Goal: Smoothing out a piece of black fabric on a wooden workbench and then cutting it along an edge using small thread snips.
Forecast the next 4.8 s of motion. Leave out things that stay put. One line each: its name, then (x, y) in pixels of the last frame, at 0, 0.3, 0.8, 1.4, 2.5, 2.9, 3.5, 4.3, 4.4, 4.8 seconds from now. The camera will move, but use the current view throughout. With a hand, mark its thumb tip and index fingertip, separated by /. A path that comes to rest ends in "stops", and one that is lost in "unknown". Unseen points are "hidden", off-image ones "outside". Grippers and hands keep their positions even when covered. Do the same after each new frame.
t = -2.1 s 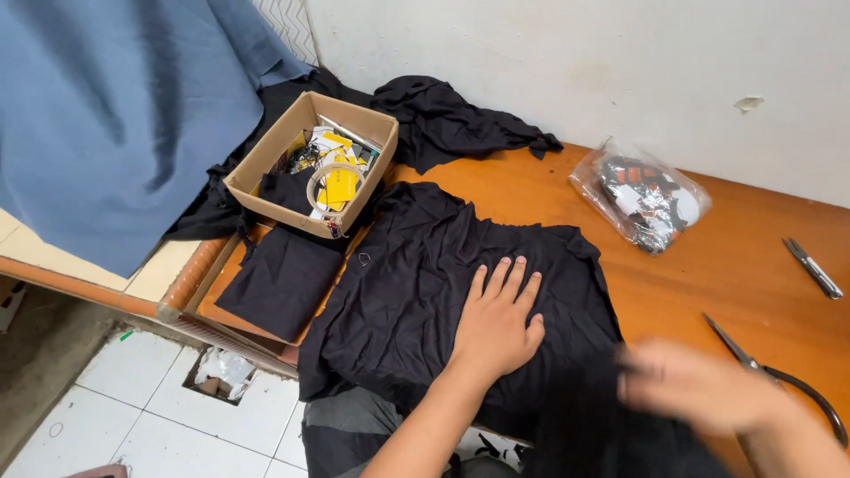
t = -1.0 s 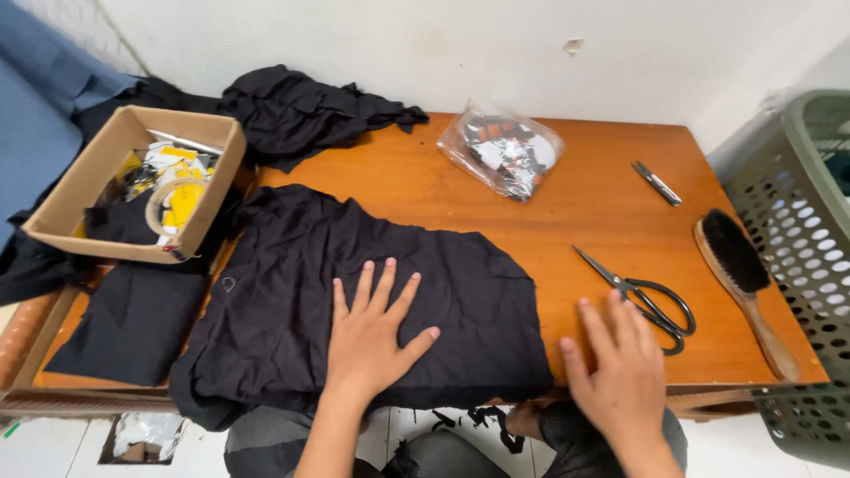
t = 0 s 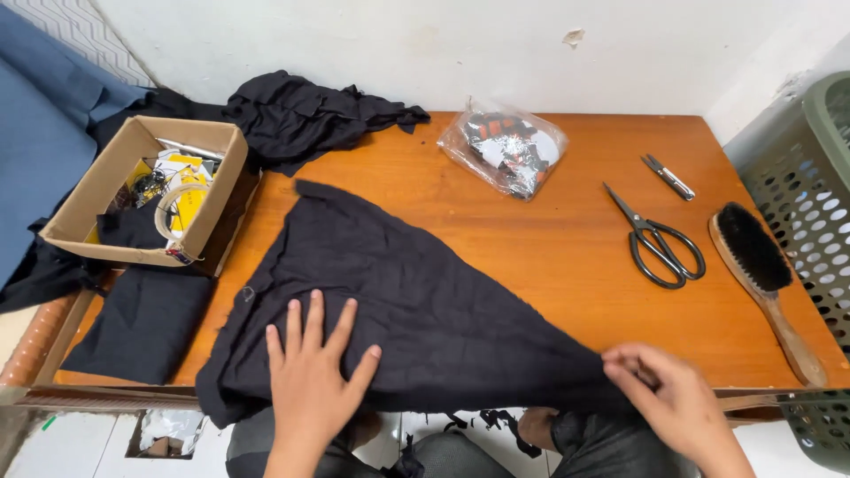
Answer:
large piece of black fabric: (385, 312) (420, 315) (407, 279) (406, 260) (377, 265) (345, 289) (357, 284) (365, 276) (362, 278) (359, 286)
left hand: (375, 346)/(349, 298) (425, 297)/(421, 247) (438, 185)/(442, 158) (335, 324)/(307, 312) (290, 424)/(307, 394) unknown
right hand: (609, 362)/(603, 356) (607, 417)/(587, 406) (606, 297)/(595, 275) (663, 297)/(653, 292) (550, 285)/(538, 254) (473, 256)/(459, 238) (557, 348)/(546, 360) (441, 426)/(468, 396) (446, 412)/(469, 397) (419, 411)/(419, 409)

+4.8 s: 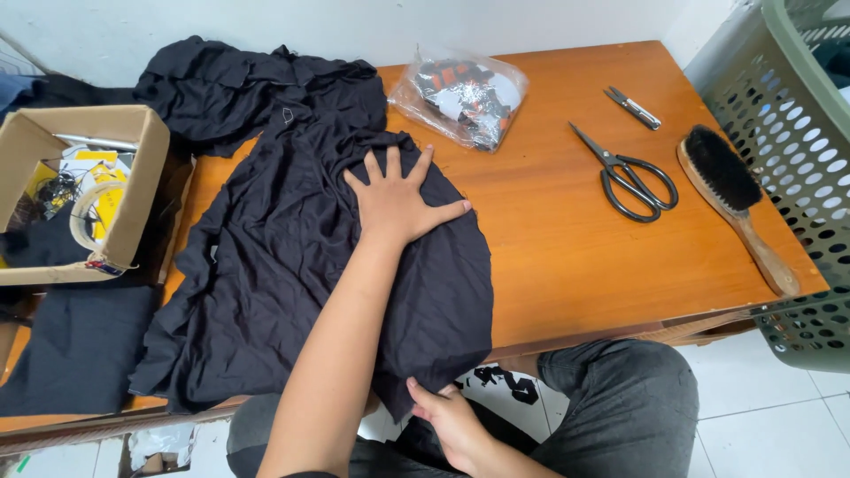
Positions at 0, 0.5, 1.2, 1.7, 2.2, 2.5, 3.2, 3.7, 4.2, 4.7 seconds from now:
large piece of black fabric: (325, 266) (330, 272) (321, 262) (320, 260) (309, 258) (317, 242) (317, 239) (326, 246) (312, 249) (323, 257)
left hand: (468, 204)/(426, 144) (360, 142)/(313, 112) (325, 111)/(303, 104) (451, 266)/(437, 222) (433, 255)/(424, 192) (432, 257)/(422, 192) (421, 245)/(399, 198) (412, 244)/(395, 206) (407, 253)/(398, 206) (453, 217)/(429, 227)
right hand: (411, 384)/(411, 381) (533, 350)/(526, 341) (532, 347)/(540, 334) (540, 340)/(545, 331) (533, 324)/(544, 290) (502, 354)/(512, 298) (539, 358)/(524, 316) (536, 367)/(522, 320) (547, 366)/(522, 318) (536, 328)/(528, 288)

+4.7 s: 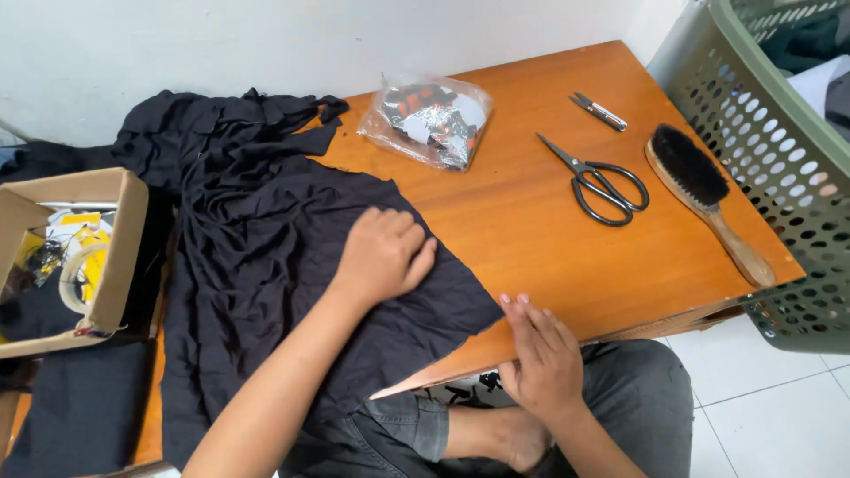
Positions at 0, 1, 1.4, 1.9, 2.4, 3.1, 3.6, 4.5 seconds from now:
small metal thread snips: (599, 112) (599, 112) (599, 112) (599, 112) (621, 114) (579, 390) (556, 403) (546, 412)
left hand: (428, 238)/(404, 248) (481, 390)/(486, 336) (483, 366)/(476, 341) (491, 358)/(493, 340) (482, 408)/(483, 408) (460, 385)/(492, 399) (472, 405)/(482, 411) (495, 387)/(485, 367)
right hand: (515, 345)/(504, 308) (526, 352)/(510, 321) (523, 345)/(509, 324) (648, 160)/(644, 137) (626, 123)/(633, 123) (543, 368)/(531, 396) (509, 383)/(503, 398) (506, 391)/(509, 413)

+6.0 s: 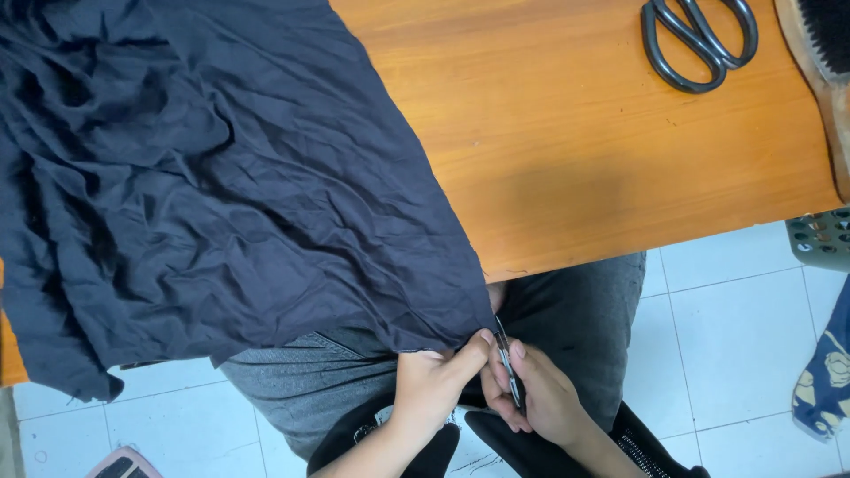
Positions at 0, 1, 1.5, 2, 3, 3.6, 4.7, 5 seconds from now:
left hand: (486, 331)/(480, 356) (484, 331)/(487, 369) (484, 333)/(480, 358) (488, 337)/(489, 367) (482, 330)/(483, 352) (478, 331)/(481, 337) stops

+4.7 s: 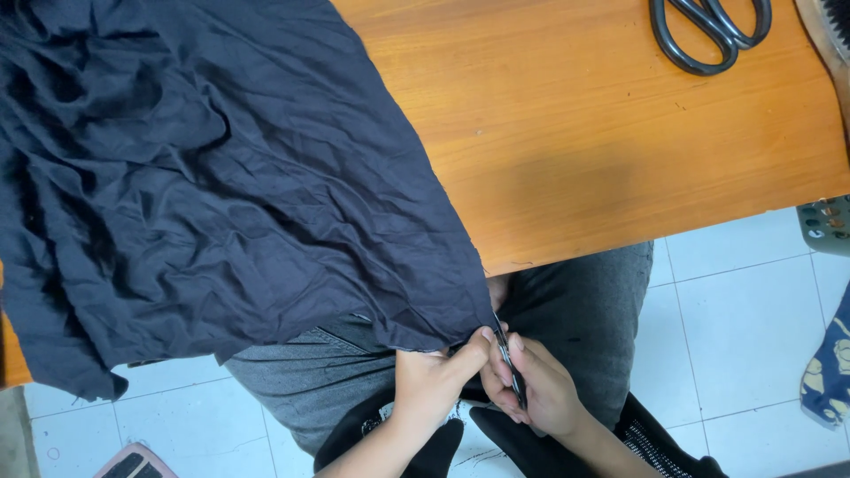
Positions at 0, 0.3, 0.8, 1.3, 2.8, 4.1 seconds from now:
left hand: (484, 329)/(482, 340) (485, 328)/(486, 336) (492, 335)/(499, 374) (493, 337)/(503, 374) (500, 347)/(507, 375) (498, 330)/(499, 369)

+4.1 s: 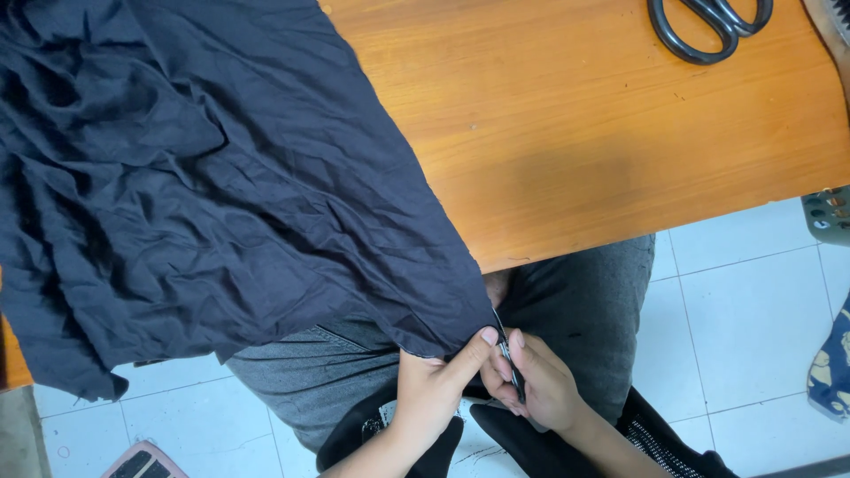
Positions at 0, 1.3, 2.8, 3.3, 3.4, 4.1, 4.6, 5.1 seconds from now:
left hand: (494, 328)/(496, 367) (496, 337)/(503, 367) (500, 345)/(506, 368) (501, 354)/(503, 375) (500, 354)/(505, 375) (503, 358)/(503, 371) stops

